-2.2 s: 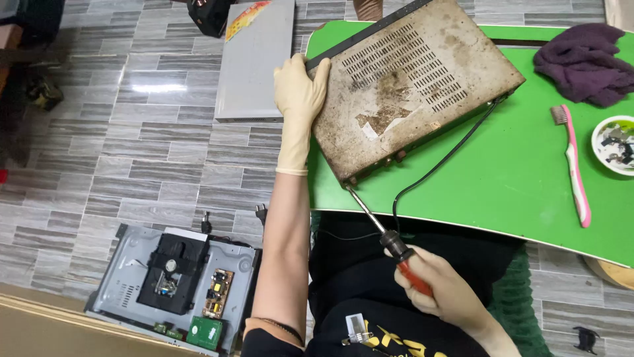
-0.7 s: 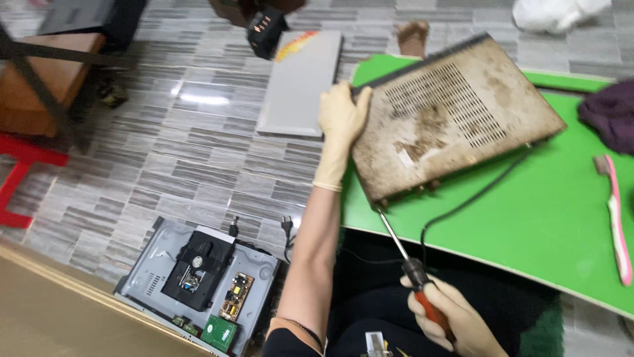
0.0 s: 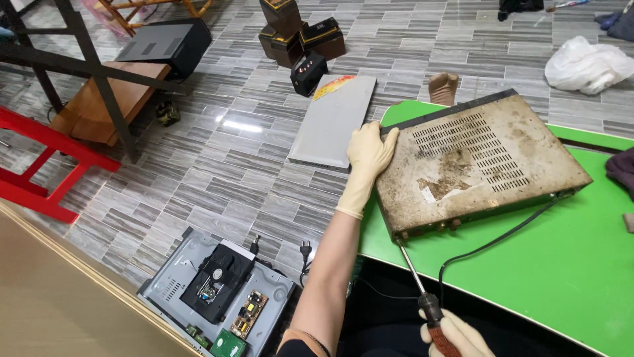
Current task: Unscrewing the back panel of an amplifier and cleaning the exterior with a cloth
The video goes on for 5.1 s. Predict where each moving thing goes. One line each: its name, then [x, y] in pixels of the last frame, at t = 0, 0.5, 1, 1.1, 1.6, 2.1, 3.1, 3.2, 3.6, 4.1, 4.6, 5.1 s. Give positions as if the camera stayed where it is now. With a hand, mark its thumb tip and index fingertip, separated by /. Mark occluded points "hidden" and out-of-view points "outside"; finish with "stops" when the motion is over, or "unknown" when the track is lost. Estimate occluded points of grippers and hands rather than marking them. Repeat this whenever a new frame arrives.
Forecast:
dirty metal amplifier: [477, 166] [473, 162] [467, 166] stops
screwdriver with orange and black handle: [429, 304] [439, 311] [453, 320] [477, 328] [525, 322] [472, 325] [415, 310] [415, 307] [414, 308] [414, 307] [416, 302] [413, 308]
left hand: [396, 130]/[380, 134] [392, 129]/[378, 135] [383, 135]/[374, 131] [373, 145]/[365, 129] [398, 252]/[385, 204] [388, 249]/[384, 204] stops

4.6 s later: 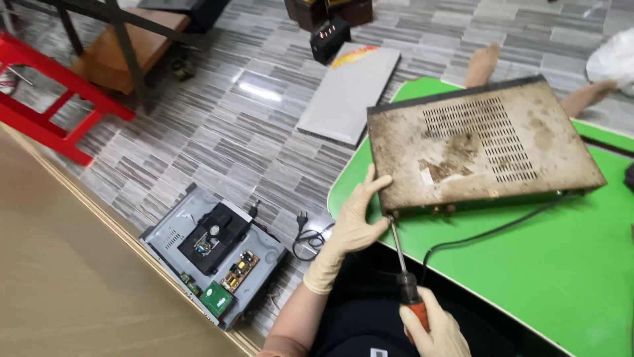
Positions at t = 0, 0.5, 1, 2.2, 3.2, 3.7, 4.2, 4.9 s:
dirty metal amplifier: [480, 149] [477, 149] [476, 147] [474, 149] [470, 151] [461, 150] [462, 150] [451, 155]
screwdriver with orange and black handle: [406, 282] [402, 286] [401, 286] [402, 286] [413, 288] [463, 310] [600, 277] [599, 281]
left hand: [387, 221]/[388, 181] [383, 223]/[384, 180] [382, 223]/[386, 182] [383, 224]/[387, 183] [384, 225]/[388, 184] [381, 222]/[379, 179] [394, 232]/[370, 177] [402, 224]/[360, 165]
right hand: [406, 313]/[410, 294] [402, 326]/[407, 298] [400, 324]/[403, 300] [402, 324]/[405, 303] [434, 298]/[399, 296] [458, 343]/[468, 312] [583, 300]/[628, 292] [556, 247]/[609, 213]

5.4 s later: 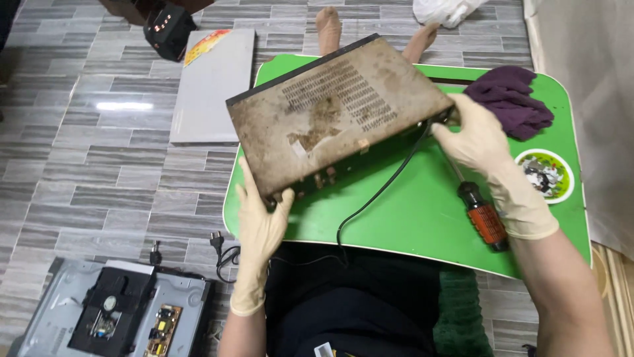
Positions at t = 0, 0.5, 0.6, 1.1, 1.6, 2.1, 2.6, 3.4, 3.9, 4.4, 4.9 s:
dirty metal amplifier: [337, 119] [339, 120] [338, 120] [337, 121] [332, 124] [330, 137] [338, 127] stops
left hand: [295, 185]/[241, 152] [289, 198]/[220, 143] [282, 193]/[219, 141] [283, 190]/[222, 135] [287, 198]/[226, 154] [285, 217]/[264, 214] [281, 232]/[248, 197] [374, 253]/[373, 234] [385, 255]/[384, 233] [394, 261]/[393, 234] [406, 246]/[420, 242]
right hand: [430, 127]/[439, 99] [440, 119]/[445, 85] [438, 120]/[443, 86] [437, 119]/[441, 89] [430, 144]/[447, 108] [423, 170]/[441, 137] [586, 178]/[583, 170] [554, 179]/[547, 175] [550, 184]/[560, 179] [558, 181]/[563, 178] [426, 239]/[429, 240]

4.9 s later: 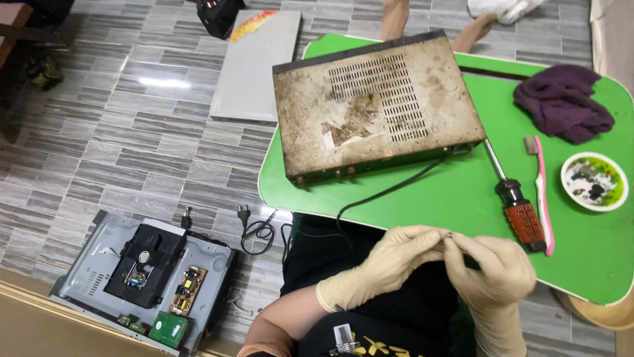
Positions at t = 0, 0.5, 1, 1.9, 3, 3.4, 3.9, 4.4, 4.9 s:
screwdriver with orange and black handle: [508, 191] [508, 191] [512, 196] [462, 271] [437, 280] [392, 253] [367, 246] [359, 246] [386, 255]
small metal screw: [449, 234] [431, 231] [407, 218] [389, 217] [381, 225] [356, 191] [343, 181] [333, 185] [355, 191]
left hand: [434, 237]/[450, 235] [418, 230]/[428, 229] [398, 219]/[405, 213] [379, 215]/[385, 210] [373, 224]/[379, 221] [362, 238]/[368, 220] [346, 231]/[353, 224] [356, 226]/[361, 224] [374, 232]/[386, 229]
right hand: [456, 234]/[460, 235] [458, 240]/[472, 229] [507, 219]/[531, 193] [478, 308]/[481, 276] [449, 315]/[446, 279] [405, 273]/[389, 261] [383, 262]/[360, 260] [364, 286]/[356, 263] [392, 300]/[386, 275]

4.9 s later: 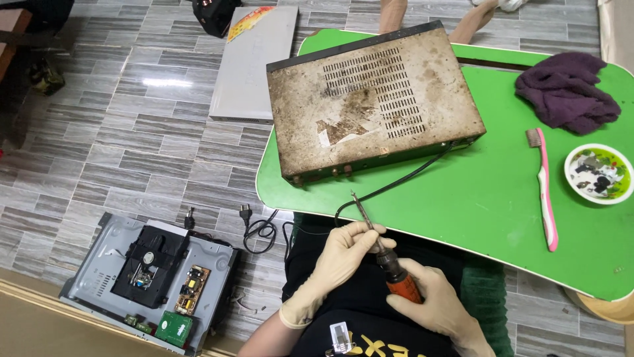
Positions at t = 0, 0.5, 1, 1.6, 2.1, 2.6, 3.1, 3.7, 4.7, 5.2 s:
screwdriver with orange and black handle: [386, 258] [405, 261] [397, 258] [413, 251] [466, 250] [487, 243] [523, 214] [461, 236] [411, 248] [413, 247]
small metal screw: [353, 192] [375, 189] [371, 186] [395, 181] [461, 171] [491, 164] [550, 115] [447, 155] [379, 184] [383, 183]
left hand: [373, 235]/[385, 231] [322, 188]/[296, 157] [310, 173]/[306, 142] [321, 180]/[306, 144] [318, 175]/[308, 150] [313, 175]/[301, 151] [316, 182]/[279, 141] [311, 181]/[282, 145] [289, 185]/[289, 154] [285, 197]/[281, 180]
right hand: [393, 303]/[387, 278] [406, 303]/[400, 267] [399, 298]/[396, 271] [414, 293]/[410, 262] [459, 291]/[458, 259] [474, 286]/[479, 251] [510, 255]/[503, 225] [454, 277]/[454, 247] [415, 285]/[414, 256] [417, 284]/[415, 255]

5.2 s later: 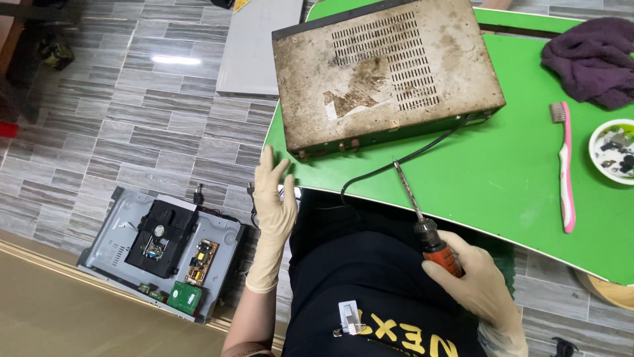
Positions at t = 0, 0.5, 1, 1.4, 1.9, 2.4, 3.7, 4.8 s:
dirty metal amplifier: [384, 74] [384, 74] [384, 74] [389, 71] [394, 72] [388, 75] [404, 75] [404, 75]
screwdriver with orange and black handle: [425, 230] [427, 230] [426, 231] [420, 232] [417, 234] [466, 232] [586, 278] [560, 179]
small metal screw: [395, 163] [398, 163] [395, 165] [389, 166] [384, 166] [444, 158] outside hidden
left hand: [292, 177]/[287, 159] [282, 174]/[284, 165] [334, 151]/[308, 114] [334, 151]/[328, 113] [317, 153]/[327, 127] [299, 159]/[288, 124] outside [389, 168]/[384, 139]
right hand: [428, 267]/[426, 239] [430, 268]/[427, 239] [429, 269]/[427, 240] [424, 270]/[423, 241] [421, 271]/[420, 242] [463, 274]/[466, 237] [578, 330]/[573, 284] [544, 201]/[583, 186]

